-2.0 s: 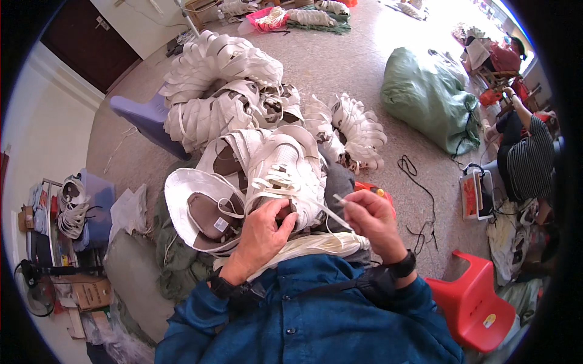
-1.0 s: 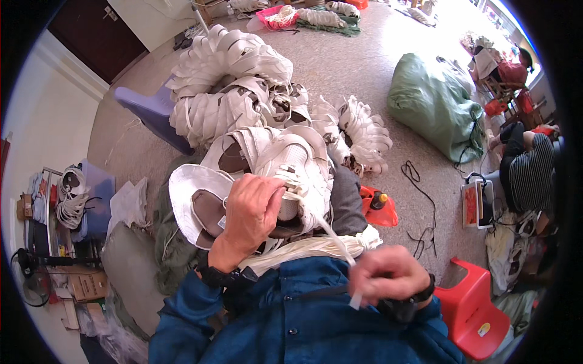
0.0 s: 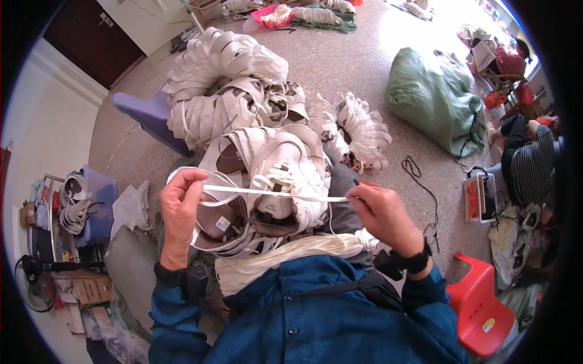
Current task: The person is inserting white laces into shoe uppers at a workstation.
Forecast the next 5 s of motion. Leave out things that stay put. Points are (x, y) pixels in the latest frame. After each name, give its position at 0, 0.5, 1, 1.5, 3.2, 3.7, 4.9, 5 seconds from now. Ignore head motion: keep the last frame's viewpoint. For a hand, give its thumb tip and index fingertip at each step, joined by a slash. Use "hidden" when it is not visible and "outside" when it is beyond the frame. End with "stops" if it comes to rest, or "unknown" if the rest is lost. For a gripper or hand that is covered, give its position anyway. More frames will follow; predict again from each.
left hand: (200, 184)/(204, 176) (294, 216)/(292, 201) (295, 211)/(297, 200) (247, 212)/(247, 210) (270, 190)/(265, 182) (266, 189)/(254, 175) (295, 211)/(293, 205) (296, 212)/(294, 206)
right hand: (354, 202)/(353, 197) (312, 203)/(312, 200) (316, 203)/(317, 199) (304, 215)/(308, 199) (310, 190)/(309, 188) (311, 205)/(304, 197) (318, 196)/(316, 210) (311, 201)/(317, 210)

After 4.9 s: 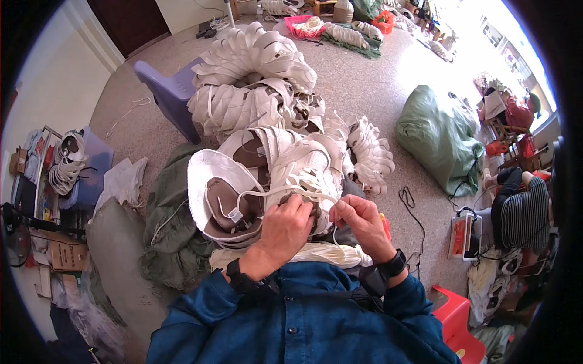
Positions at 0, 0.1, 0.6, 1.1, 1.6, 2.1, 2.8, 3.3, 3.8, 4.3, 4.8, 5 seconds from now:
white shoelace: (299, 190) (298, 190) (295, 197) (300, 192) (295, 197) (298, 199) (297, 196) (310, 186) (310, 186) (308, 174) (286, 182) (288, 183)
left hand: (310, 216)/(309, 209) (310, 216)/(310, 210) (267, 225)/(264, 225) (286, 211)/(283, 203) (277, 198)/(276, 190) (277, 201)/(279, 190) (270, 207)/(282, 193) (264, 187)/(273, 181) (265, 186)/(264, 185) (285, 188)/(284, 186) (285, 199)/(283, 192) (284, 196)/(284, 189)
right hand: (339, 204)/(333, 217) (331, 208)/(332, 217) (312, 219)/(325, 214) (322, 211)/(320, 210) (310, 216)/(317, 219) (310, 222)/(323, 209) (301, 214)/(311, 185) (356, 181)/(350, 180) (365, 173)/(359, 172) (355, 158)/(353, 138) (294, 170)/(285, 154) (297, 203)/(297, 195)

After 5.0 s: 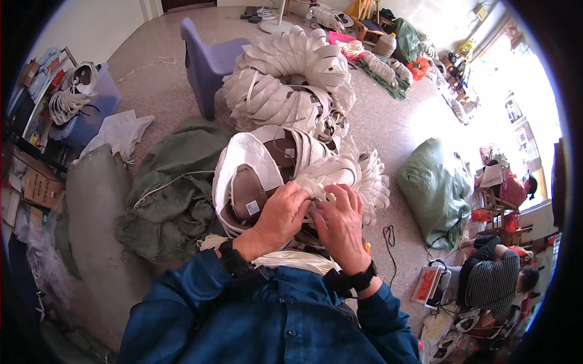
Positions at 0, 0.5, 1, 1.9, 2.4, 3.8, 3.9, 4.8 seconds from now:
white shoe upper: (323, 196) (328, 196) (331, 197) (332, 201) (327, 202) (267, 161) (267, 162) (277, 183)
white shoelace: (316, 192) (324, 210) (321, 205) (322, 207) (317, 204) hidden hidden hidden
white shoe upper: hidden hidden hidden hidden hidden (326, 192) (326, 193) (332, 209)
left hand: (308, 203)/(309, 197) (307, 205)/(306, 199) (307, 185)/(309, 186) (299, 215)/(305, 205) (289, 213)/(290, 197) (274, 213)/(275, 199) (274, 210)/(274, 196) (304, 222)/(302, 216)
right hand: (319, 213)/(321, 206) (359, 266)/(361, 263) (337, 255)/(340, 253) (342, 240)/(338, 235) (356, 223)/(351, 217) (338, 226)/(348, 204) (340, 227)/(349, 206) (335, 245)/(344, 228)

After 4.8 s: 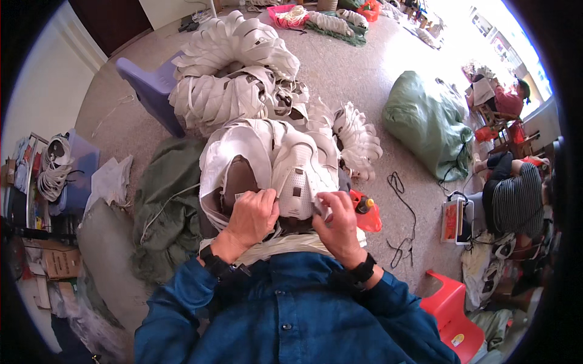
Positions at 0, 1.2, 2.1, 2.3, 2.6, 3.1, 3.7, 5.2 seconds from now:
white shoelace: hidden (354, 202) (324, 205) (317, 218) (316, 205) (316, 200) (309, 199) (321, 191)
left hand: (278, 203)/(273, 198) (323, 265)/(328, 257) (317, 194)/(308, 184) (315, 218)/(312, 200) (313, 217)/(313, 196) (313, 219)/(314, 200) (306, 216)/(306, 201) (294, 229)/(297, 231)
right hand: (318, 217)/(321, 196) (372, 210)/(356, 215) (338, 198)/(327, 201) (331, 210)/(320, 215) (324, 201)/(324, 211) (321, 198)/(327, 199) (316, 198)/(327, 205) (363, 200)/(356, 192)

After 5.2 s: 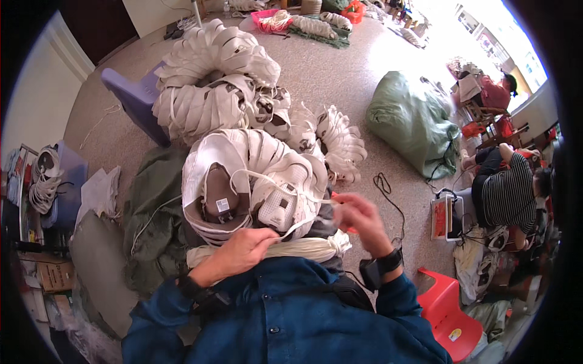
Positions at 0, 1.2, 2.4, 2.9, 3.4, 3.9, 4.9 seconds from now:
white shoe upper: (287, 193) (285, 197) (285, 200) (279, 195) (283, 200) stops
white shoelace: (301, 200) (282, 197) (294, 197) (295, 197) (293, 203) (291, 202) (288, 202)
left hand: (275, 239)/(278, 240) (291, 217)/(288, 215) (286, 179)/(279, 161) (276, 174)/(276, 165) (277, 204)/(292, 189) (282, 205)/(295, 188) (284, 199)/(293, 186)
right hand: (343, 207)/(336, 199) (303, 220)/(297, 208) (293, 211)/(296, 209) (289, 227)/(294, 223) (290, 227)/(291, 223) (296, 205)/(292, 207) (294, 207)/(292, 212)

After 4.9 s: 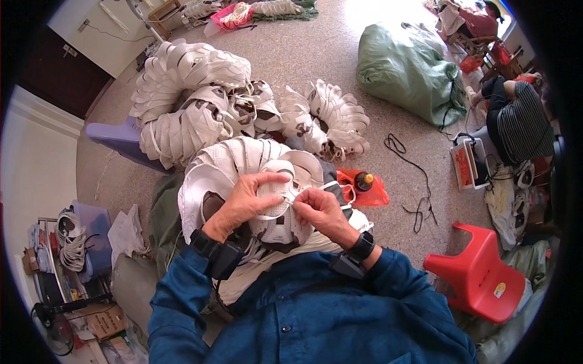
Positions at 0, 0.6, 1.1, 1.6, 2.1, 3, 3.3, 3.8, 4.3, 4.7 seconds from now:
white shoelace: (288, 200) (286, 198) (284, 186) (280, 182) (258, 176) (305, 173) (316, 181) (302, 187) (303, 191) (306, 192)
left hand: (281, 199)/(288, 182) (284, 197)/(291, 181) (281, 181)/(292, 177) (283, 179)/(293, 173) (274, 202)/(277, 194) (253, 193)/(255, 187) (263, 181)/(263, 177) (277, 178)/(276, 177) (276, 187)/(273, 186) (277, 194)/(275, 186)
right hand: (295, 203)/(295, 208) (291, 200)/(293, 200) (290, 200)/(293, 195) (284, 194)/(285, 188) (255, 162)/(255, 157) (377, 137)/(366, 138) (373, 164)/(367, 168) (303, 211)/(298, 196) (291, 216)/(288, 208) (290, 222)/(288, 217)

